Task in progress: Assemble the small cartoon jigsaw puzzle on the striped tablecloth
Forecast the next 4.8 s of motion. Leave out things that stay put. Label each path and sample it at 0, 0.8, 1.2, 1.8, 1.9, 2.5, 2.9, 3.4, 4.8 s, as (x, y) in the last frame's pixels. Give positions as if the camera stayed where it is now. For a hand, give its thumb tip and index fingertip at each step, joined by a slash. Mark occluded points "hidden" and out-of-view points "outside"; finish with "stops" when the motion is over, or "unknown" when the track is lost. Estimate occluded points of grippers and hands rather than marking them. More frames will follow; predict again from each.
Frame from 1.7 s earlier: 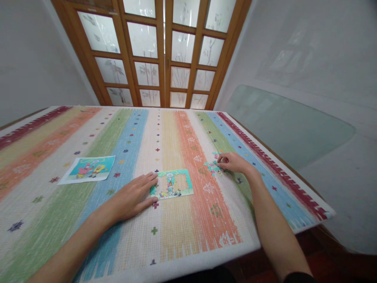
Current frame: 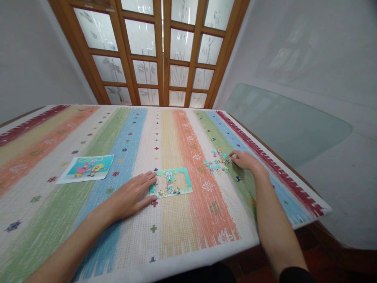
right hand: (231, 159)/(228, 158) (225, 161)/(226, 160) (219, 164)/(222, 164) (212, 167)/(216, 166) (212, 167)/(217, 166) (210, 165)/(212, 166) (213, 163)/(213, 163) (217, 165)/(216, 166) (222, 164)/(219, 161)

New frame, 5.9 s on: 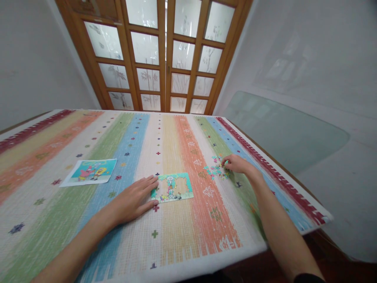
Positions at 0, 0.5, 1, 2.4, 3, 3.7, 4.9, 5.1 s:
right hand: (227, 167)/(221, 169) (228, 168)/(221, 168) (222, 167)/(215, 161) (231, 166)/(226, 167) (230, 170)/(226, 169) (233, 166)/(229, 164) (230, 166)/(232, 167) (227, 171)/(227, 170)

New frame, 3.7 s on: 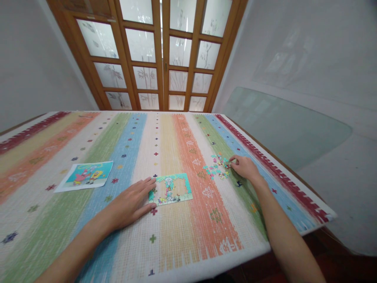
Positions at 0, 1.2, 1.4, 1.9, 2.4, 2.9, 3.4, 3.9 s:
small yellow-patterned jigsaw piece: hidden hidden hidden (225, 176) (224, 176) (223, 175) (197, 181) (172, 186)
right hand: (233, 164)/(229, 162) (230, 164)/(232, 165) (227, 170)/(227, 169) (224, 179)/(224, 176) (224, 178)/(223, 175) (222, 176)/(226, 173) (200, 182)/(202, 180) (173, 188)/(172, 186)

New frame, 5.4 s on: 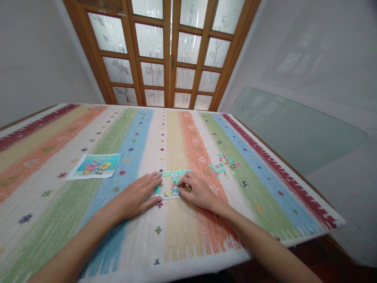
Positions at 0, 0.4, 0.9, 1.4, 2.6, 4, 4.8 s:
small yellow and teal jigsaw piece: hidden hidden hidden hidden hidden (220, 177) (210, 179)
right hand: (182, 189)/(178, 189) (182, 187)/(178, 187) (185, 194)/(180, 196) (185, 197)/(184, 203) (230, 165)/(229, 167) (224, 180)/(224, 178) (212, 182)/(212, 181)

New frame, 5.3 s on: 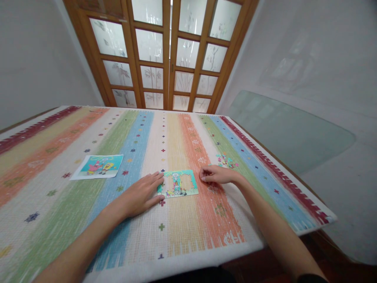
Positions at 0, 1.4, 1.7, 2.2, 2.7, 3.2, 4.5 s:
small yellow and teal jigsaw piece: (201, 178) (198, 150) (204, 144) (191, 165) (184, 177) (181, 181) (182, 183)
right hand: (203, 181)/(203, 180) (199, 151)/(198, 151) (203, 144)/(202, 143) (191, 165)/(192, 161) (185, 178)/(185, 177) (182, 182)/(182, 182) (184, 183)/(181, 186)

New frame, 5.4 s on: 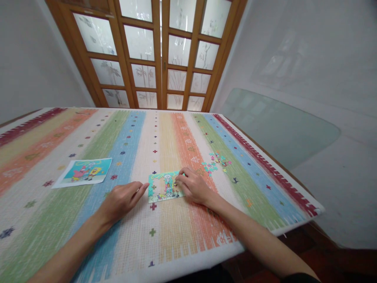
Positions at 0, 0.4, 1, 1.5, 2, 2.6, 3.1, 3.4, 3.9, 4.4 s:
small turquoise jigsaw piece: hidden hidden hidden hidden (221, 162) (218, 163) (192, 175) (177, 182) (178, 183) (182, 181)
left hand: (146, 188)/(141, 196) (146, 189)/(140, 198) (147, 189)/(140, 199) (146, 189)/(139, 200) (148, 190)/(140, 202) (149, 191)/(144, 200) (149, 193)/(146, 200) (148, 192)/(147, 196) (149, 196)/(151, 197) (150, 196)/(149, 201)
right hand: (179, 181)/(176, 184) (184, 187)/(180, 194) (198, 172)/(195, 175) (224, 153)/(222, 156) (223, 163)/(223, 166) (219, 163)/(221, 163) (192, 172)/(190, 173) (178, 181)/(175, 182) (179, 181)/(176, 182) (183, 178)/(177, 181)

